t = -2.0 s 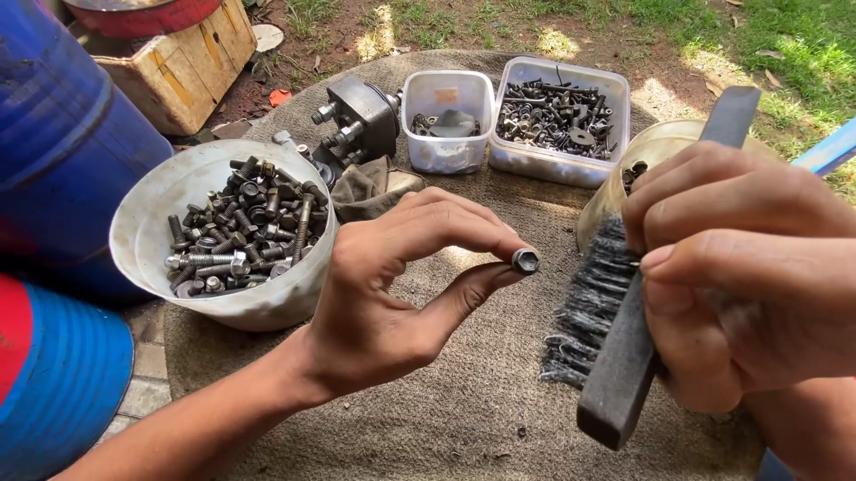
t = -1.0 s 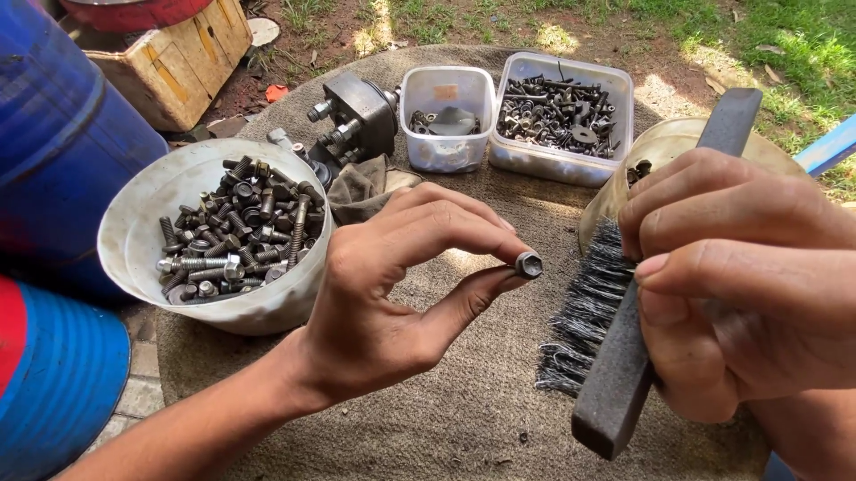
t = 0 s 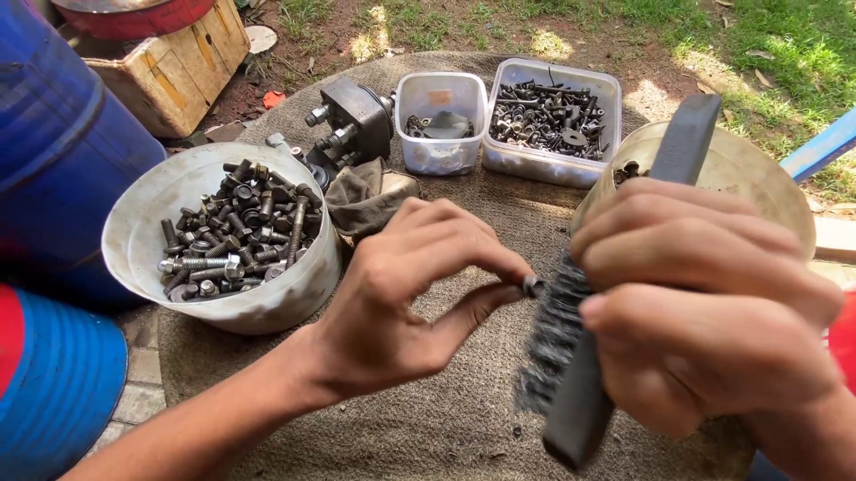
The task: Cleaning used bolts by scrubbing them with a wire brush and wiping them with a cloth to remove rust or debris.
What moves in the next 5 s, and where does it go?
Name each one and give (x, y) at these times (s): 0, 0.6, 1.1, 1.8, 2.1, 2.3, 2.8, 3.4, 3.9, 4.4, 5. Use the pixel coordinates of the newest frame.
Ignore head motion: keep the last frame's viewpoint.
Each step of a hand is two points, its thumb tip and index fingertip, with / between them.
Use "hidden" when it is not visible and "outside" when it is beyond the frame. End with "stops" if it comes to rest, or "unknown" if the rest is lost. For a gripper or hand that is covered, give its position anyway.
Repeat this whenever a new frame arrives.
long dark flange bolt: (530, 286) (497, 271) (522, 302) (522, 304) (519, 305) (521, 305) (523, 309) (528, 313) (528, 308) (528, 302) (515, 292)
dark-handled wire brush: (613, 287) (639, 242) (583, 246) (596, 244) (581, 252) (588, 288) (620, 224) (612, 226) (589, 301) (637, 234) (646, 213)
left hand: (520, 291)/(527, 279) (515, 281)/(511, 262) (521, 288)/(509, 285) (518, 294)/(519, 286) (514, 287)/(515, 286) (505, 279)/(516, 286) (509, 283)/(517, 290) (520, 284)/(519, 295) (525, 289)/(524, 289) (518, 279)/(520, 289) (520, 276)/(511, 278)
right hand: (614, 330)/(594, 314) (640, 229)/(619, 240) (551, 272)/(521, 272) (584, 252)/(559, 268) (563, 242)/(538, 257) (581, 282)/(568, 302) (610, 201)/(577, 204) (602, 210)/(559, 219) (573, 306)/(540, 336) (624, 218)/(593, 217) (618, 185)/(613, 175)

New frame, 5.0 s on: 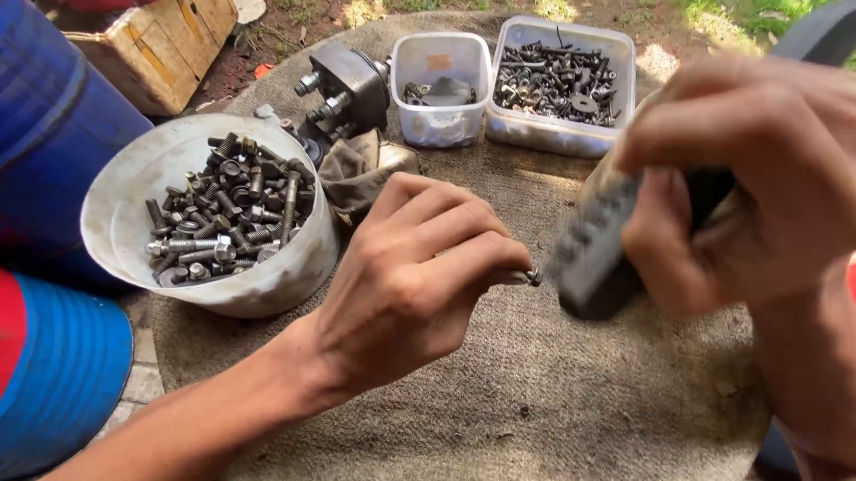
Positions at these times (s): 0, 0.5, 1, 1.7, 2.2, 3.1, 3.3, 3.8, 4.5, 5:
long dark flange bolt: (523, 277) (533, 271) (531, 263) (538, 260) (483, 220) (342, 118) (350, 124) (368, 140) (390, 159) hidden
dark-handled wire brush: (675, 187) (627, 230) (647, 280) (689, 191) (636, 201) (450, 260) stops
dirty olive-grey cloth: (364, 168) (364, 168) (364, 168) (364, 168) (364, 168) (445, 181) (447, 202) (444, 219) (492, 181) (444, 193)
left hand: (528, 259)/(518, 261) (508, 271)/(525, 262) (509, 260)/(525, 265) (517, 269)/(535, 271) (405, 128)/(410, 127) (358, 114)/(341, 106) (400, 139)/(390, 141) (382, 190)/(414, 175) (423, 155)/(395, 156) (432, 172)/(473, 175)
right hand: (639, 157)/(634, 146) (631, 230)/(592, 249) (637, 262)/(622, 307) (662, 173)/(621, 194) (626, 180)/(570, 164) (496, 77)/(501, 96) (489, 148)/(471, 114) (442, 191)/(451, 184) (518, 118)/(498, 99) (445, 178)/(474, 128)

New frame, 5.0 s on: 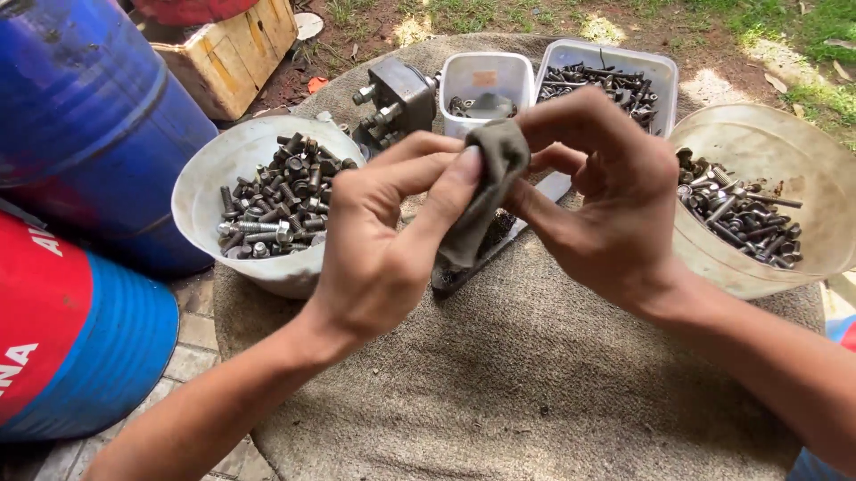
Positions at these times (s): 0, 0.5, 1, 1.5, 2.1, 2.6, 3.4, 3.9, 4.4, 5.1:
long dark flange bolt: hidden hidden hidden hidden (439, 126) (433, 130) (476, 188) (494, 206) (517, 248) hidden
dark-handled wire brush: (503, 234) (503, 234) (503, 234) (503, 234) (503, 234) (513, 275) (612, 235) (558, 231) (581, 234) (596, 233)
dirty olive-grey cloth: (484, 187) (510, 195) (475, 167) (489, 186) (402, 143) stops
left hand: (474, 170)/(509, 176) (502, 194)/(488, 144) (431, 140)/(427, 123) (467, 158)/(463, 104) (410, 127)/(391, 80) (415, 122)/(413, 127) (466, 189)/(461, 187) (482, 205)/(479, 197) (503, 251)/(484, 253) (526, 275)/(504, 276)
right hand: (483, 179)/(513, 136) (528, 156)/(515, 178) (508, 173)/(497, 169) (511, 156)/(499, 163) (487, 330)/(440, 230) (509, 297)/(460, 248) (621, 224)/(608, 179) (527, 222)/(520, 216) (581, 279)/(579, 285) (565, 282)/(584, 294)

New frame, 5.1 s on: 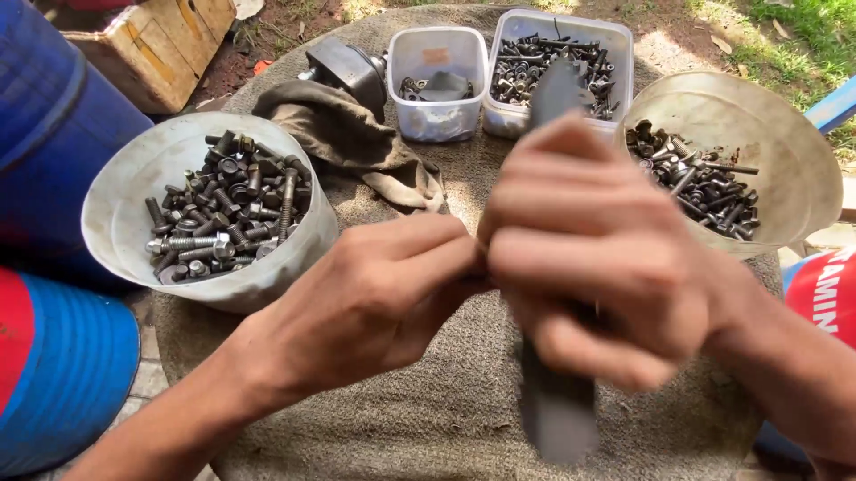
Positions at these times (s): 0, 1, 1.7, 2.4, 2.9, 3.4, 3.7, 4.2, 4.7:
long dark flange bolt: hidden (509, 286) (470, 224) (511, 269) (511, 271) (520, 283) (518, 278) (504, 271) (485, 240)
dark-handled wire brush: hidden (624, 241) (525, 253) (560, 240) (642, 177) (624, 181) (616, 192) (675, 215) (558, 266)
left hand: (489, 281)/(465, 283) (497, 287)/(486, 270) (462, 234)/(460, 212) (490, 271)/(485, 273) (490, 265)/(487, 267) (491, 279)/(500, 270) (487, 277)/(499, 257) (462, 261)/(484, 250) (467, 239)/(474, 222)
right hand: (528, 304)/(550, 304) (576, 189)/(588, 209) (508, 233)/(526, 244) (534, 233)/(508, 236) (616, 133)/(624, 107) (595, 154)/(562, 125) (585, 168)/(549, 160) (618, 109)/(597, 105) (515, 249)/(516, 255)

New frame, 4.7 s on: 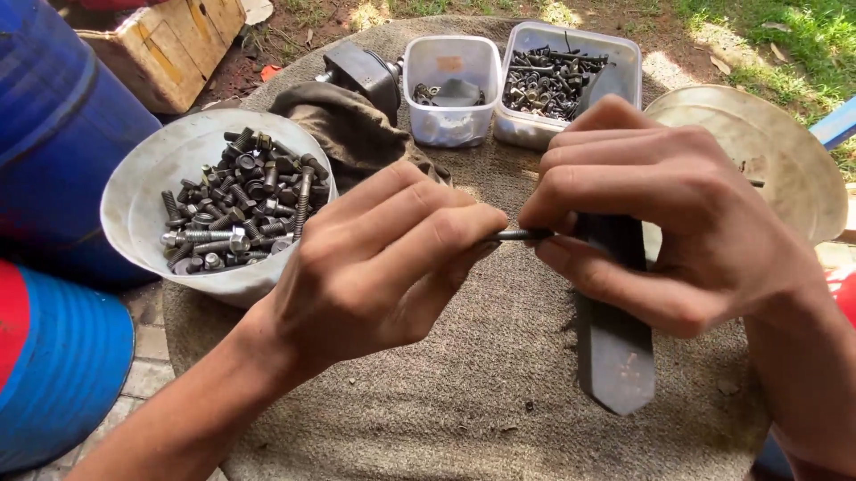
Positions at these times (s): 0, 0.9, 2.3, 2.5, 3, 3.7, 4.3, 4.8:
long dark flange bolt: (510, 235) hidden (545, 293) (542, 292) (525, 248) (522, 249) (534, 271) (547, 277)
dark-handled wire brush: (611, 243) (592, 265) (669, 179) (623, 206) (645, 241) (648, 222) (659, 178) (619, 245)
left hand: (494, 234)/(500, 218) (515, 285)/(508, 290) (526, 291)/(532, 280) (528, 290)/(533, 279) (501, 245)/(512, 232) (507, 241)/(504, 232) (505, 257)/(518, 244) (523, 266)/(527, 249)
right hand: (540, 245)/(538, 252) (532, 285)/(507, 272) (579, 219)/(537, 194) (584, 186)/(543, 163) (579, 247)/(560, 245) (588, 201)/(590, 210) (589, 228)/(575, 233) (550, 232)/(556, 257)

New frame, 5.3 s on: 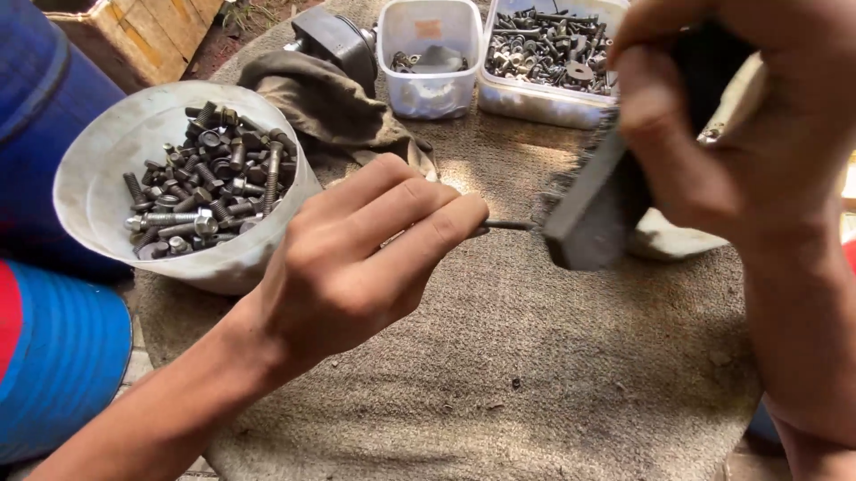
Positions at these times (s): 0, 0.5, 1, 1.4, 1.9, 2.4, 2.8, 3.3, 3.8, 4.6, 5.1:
long dark flange bolt: (499, 224) (481, 208) (482, 201) (483, 206) (469, 219) (451, 221) (463, 199) (460, 195) (449, 187) (453, 169) (465, 186)
dark-handled wire brush: (649, 127) (622, 199) (587, 214) (582, 213) (564, 220) (569, 194) (570, 196) (568, 189) (570, 186) (542, 204) (617, 155)
left hand: (463, 216)/(476, 204) (431, 194)/(460, 182) (420, 202)/(458, 177) (415, 196)/(464, 178) (471, 223)/(469, 199) (456, 218)/(463, 205) (467, 206)/(465, 182) (471, 198)/(471, 167) (470, 197)/(449, 159) (466, 201)/(442, 167) (461, 205)/(468, 176)
right hand: (635, 41)/(622, 76) (576, 182)/(558, 171) (523, 198)/(531, 200) (520, 206)/(530, 213) (506, 219)/(500, 224) (497, 210)/(498, 198) (504, 207)/(509, 199) (488, 195)/(505, 190) (494, 191)/(503, 174) (463, 207)/(472, 199) (572, 109)/(575, 98)

